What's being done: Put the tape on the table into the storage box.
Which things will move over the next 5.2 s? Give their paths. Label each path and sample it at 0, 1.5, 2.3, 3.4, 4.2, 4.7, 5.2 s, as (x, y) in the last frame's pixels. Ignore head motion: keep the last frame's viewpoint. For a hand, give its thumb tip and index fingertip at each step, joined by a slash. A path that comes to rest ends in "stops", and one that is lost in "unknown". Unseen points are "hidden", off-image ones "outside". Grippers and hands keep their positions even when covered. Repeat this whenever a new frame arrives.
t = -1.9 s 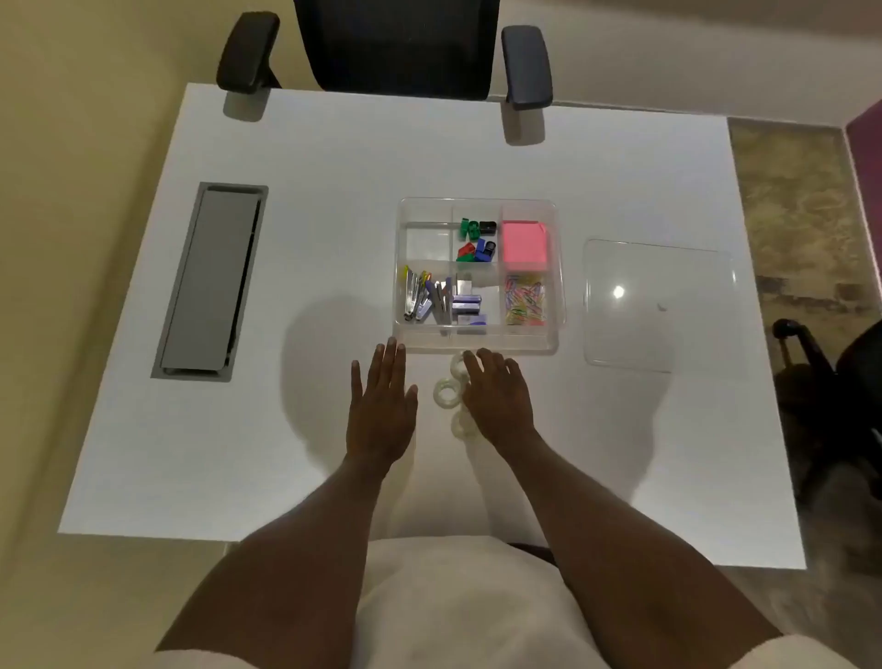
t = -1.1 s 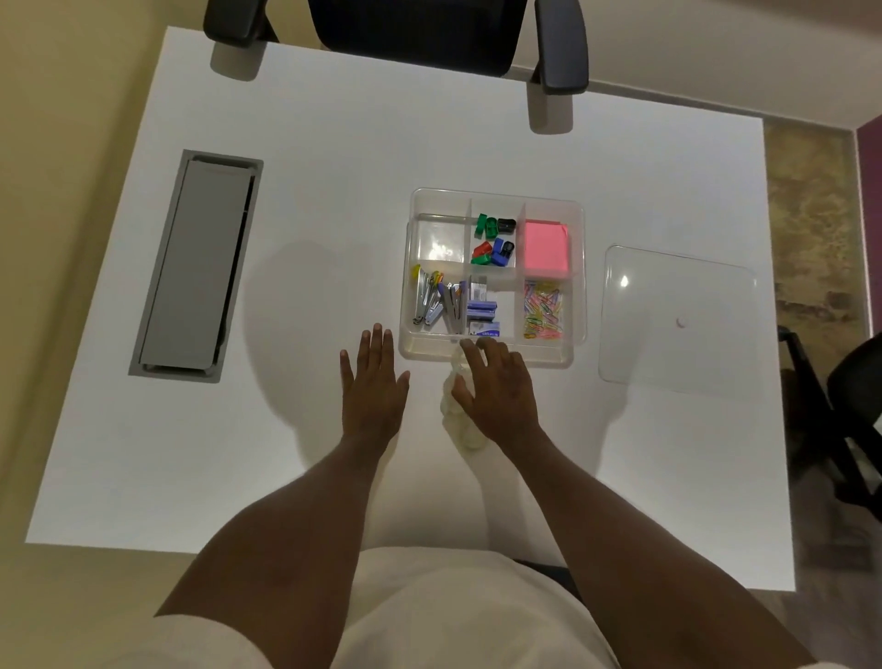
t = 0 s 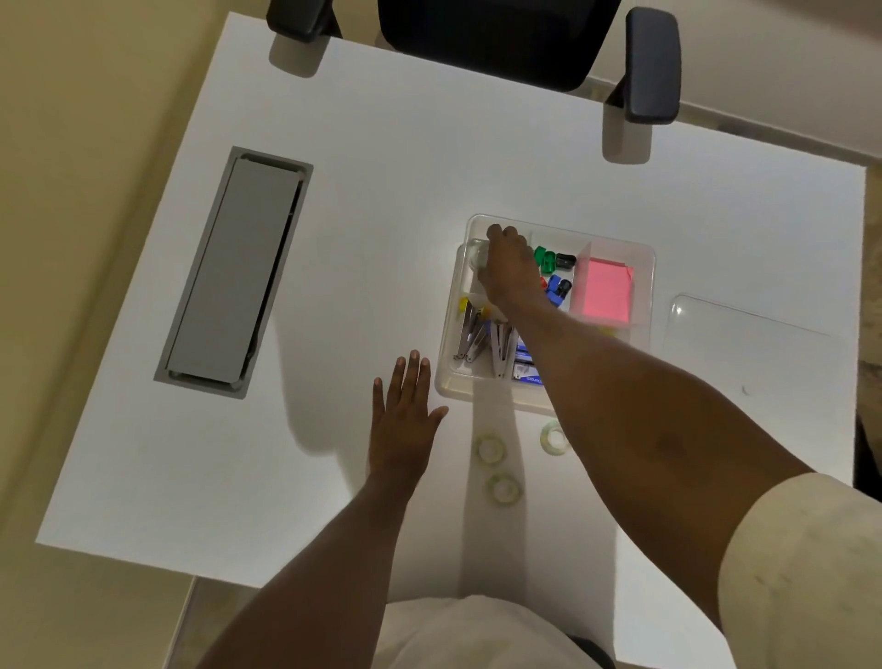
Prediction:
clear tape roll: (555, 439) (543, 446) (505, 270) stops
clear tape roll: (491, 448) (491, 448) (491, 448) (491, 448) (485, 450) (480, 413) (494, 271)
right hand: (495, 265)/(495, 242) (532, 456)/(555, 431) (497, 285)/(514, 257) (500, 356)/(505, 338) (474, 475)/(490, 435) (467, 436)/(484, 397) (500, 296)/(495, 257)

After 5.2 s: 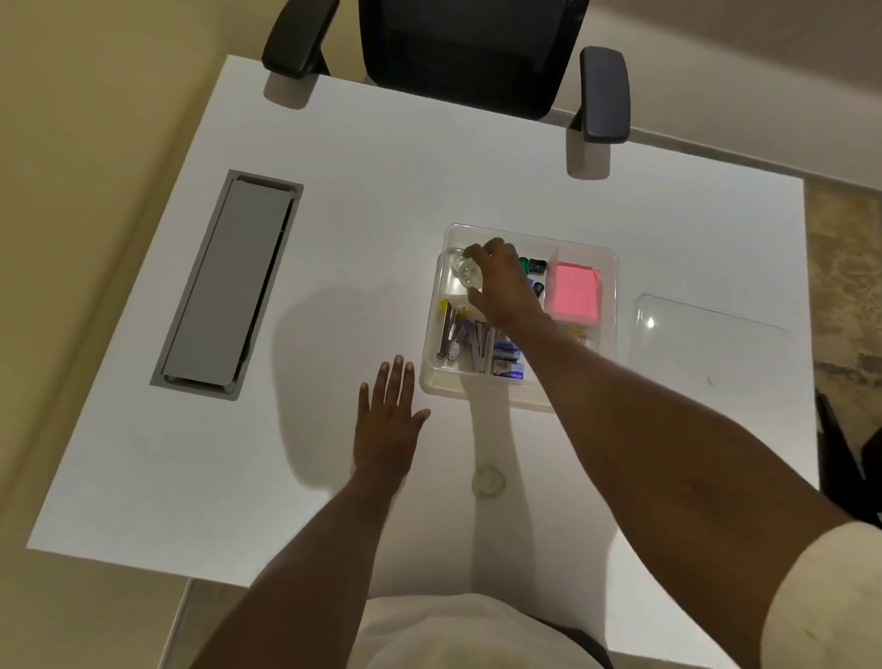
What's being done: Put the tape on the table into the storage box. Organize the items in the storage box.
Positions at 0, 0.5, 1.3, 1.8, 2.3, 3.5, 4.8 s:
clear tape roll: (488, 481) (488, 481) (488, 481) (489, 483) (480, 412) (479, 284) hidden
left hand: (422, 406)/(403, 367) (424, 408)/(404, 367) (425, 408)/(404, 366) (423, 409)/(405, 365) (424, 409)/(405, 364) (421, 406)/(403, 365) (463, 274)/(455, 254)
right hand: (476, 295)/(470, 260) (466, 288)/(457, 264) (481, 401)/(485, 387) (479, 501)/(491, 464) (471, 436)/(484, 399) (496, 284)/(490, 265) (486, 281)/(487, 263)

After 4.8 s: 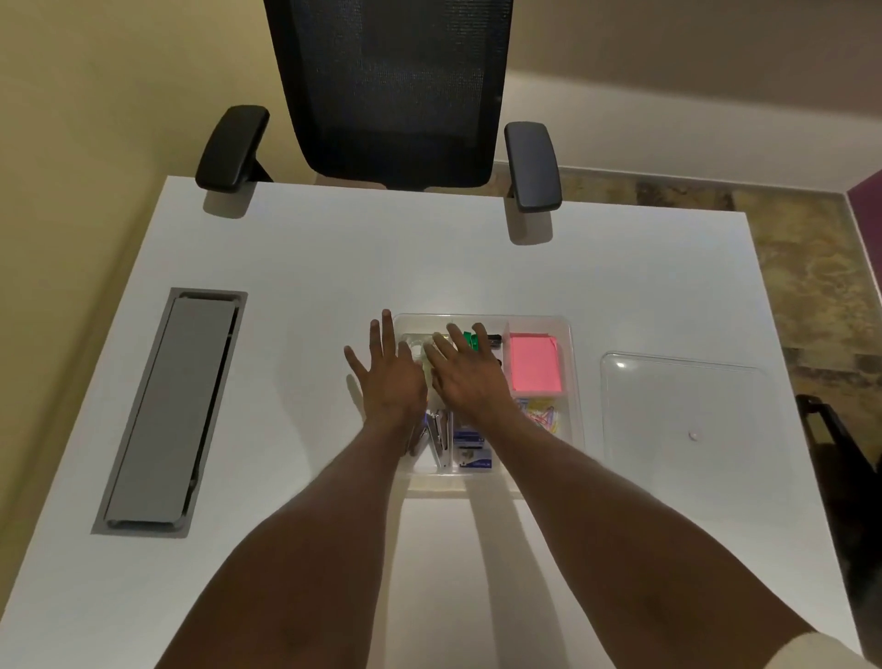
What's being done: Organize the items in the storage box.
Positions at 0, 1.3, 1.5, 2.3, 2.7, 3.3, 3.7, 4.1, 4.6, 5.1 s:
left hand: (414, 365)/(405, 343) (411, 366)/(407, 366) (417, 378)/(407, 380) (418, 376)/(409, 377) (424, 384)/(411, 379) (417, 359)/(407, 365) (430, 363)/(418, 350) (417, 374)/(404, 351) (403, 450)/(396, 412) (502, 493)/(485, 447)
right hand: (437, 369)/(438, 349) (437, 383)/(446, 374) (432, 390)/(447, 393) (425, 398)/(440, 384) (425, 400)/(436, 382) (443, 417)/(437, 391) (438, 426)/(435, 388) (439, 420)/(447, 388) (467, 458)/(471, 435) (559, 512)/(570, 479)

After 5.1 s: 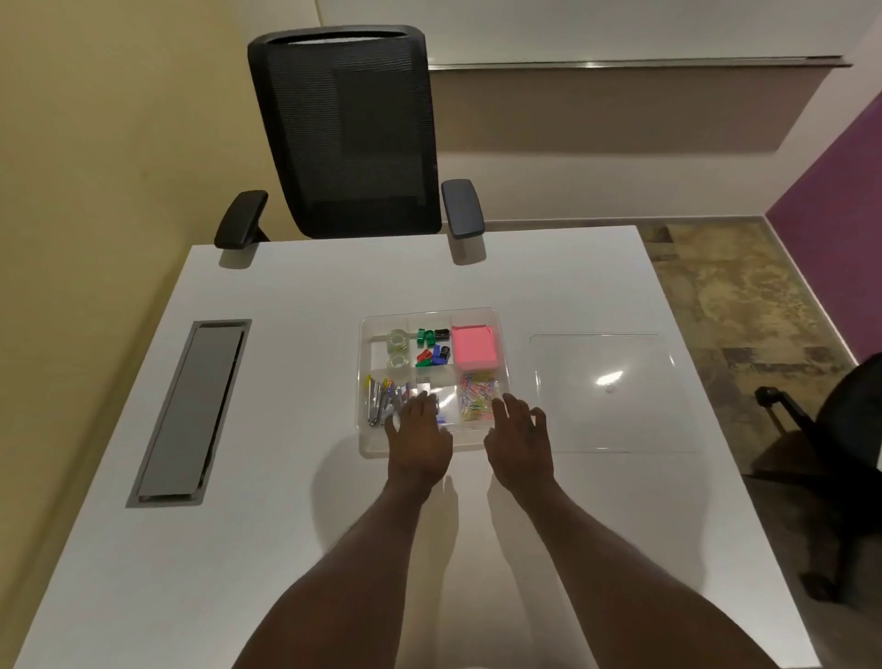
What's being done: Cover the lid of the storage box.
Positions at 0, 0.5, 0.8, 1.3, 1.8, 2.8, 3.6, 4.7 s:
clear plastic lid: (612, 390) (612, 390) (612, 390) (611, 389) (616, 371) (471, 295) (433, 326) (434, 364)
left hand: (445, 426)/(431, 395) (545, 409)/(534, 381) (560, 402)/(549, 379) (556, 390)/(533, 376) (548, 365)/(531, 357) (361, 301)/(383, 319) (343, 346)/(338, 343) (366, 375)/(359, 373)
right hand: (495, 444)/(501, 417) (612, 421)/(617, 396) (644, 410)/(653, 382) (662, 385)/(685, 378) (695, 362)/(697, 352) (580, 279)/(566, 269) (516, 302)/(533, 301) (506, 357)/(510, 357)

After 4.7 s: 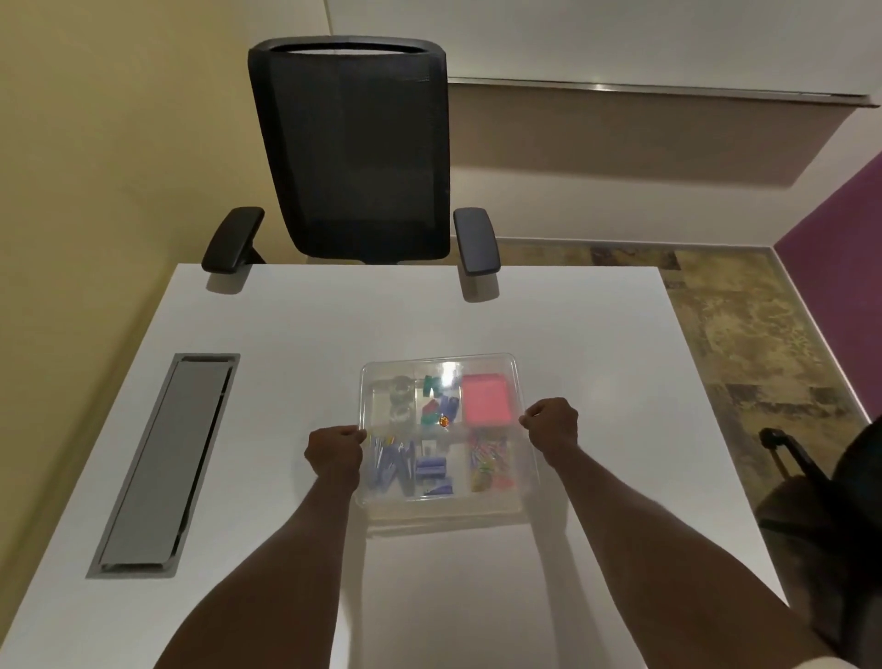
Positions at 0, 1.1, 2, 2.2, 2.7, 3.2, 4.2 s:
left hand: (366, 435)/(358, 431) (378, 414)/(355, 399) (480, 399)/(481, 360) (433, 394)/(422, 359) (406, 393)/(383, 364) (404, 441)/(387, 409) (409, 455)/(389, 425)
right hand: (522, 421)/(526, 420) (517, 409)/(536, 402) (491, 404)/(504, 367) (488, 406)/(504, 368) (487, 408)/(503, 367) (487, 414)/(502, 371) (496, 455)/(510, 425)

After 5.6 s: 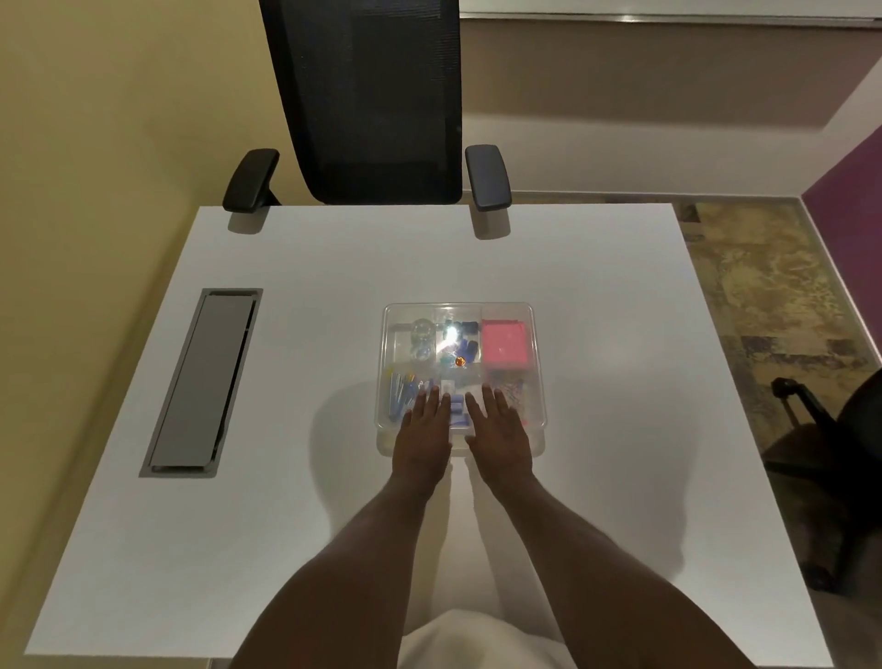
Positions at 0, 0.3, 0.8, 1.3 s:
clear plastic lid: (459, 363) (460, 363) (462, 334) (464, 306)
clear compartment storage box: (459, 375) (460, 375) (462, 347) (464, 318)
left hand: (451, 432)/(445, 387) (451, 428)/(445, 387) (451, 387)/(447, 353) (446, 362)/(449, 330)
right hand: (463, 462)/(471, 409) (463, 463)/(469, 412) (470, 414)/(474, 373) (476, 395)/(475, 356)

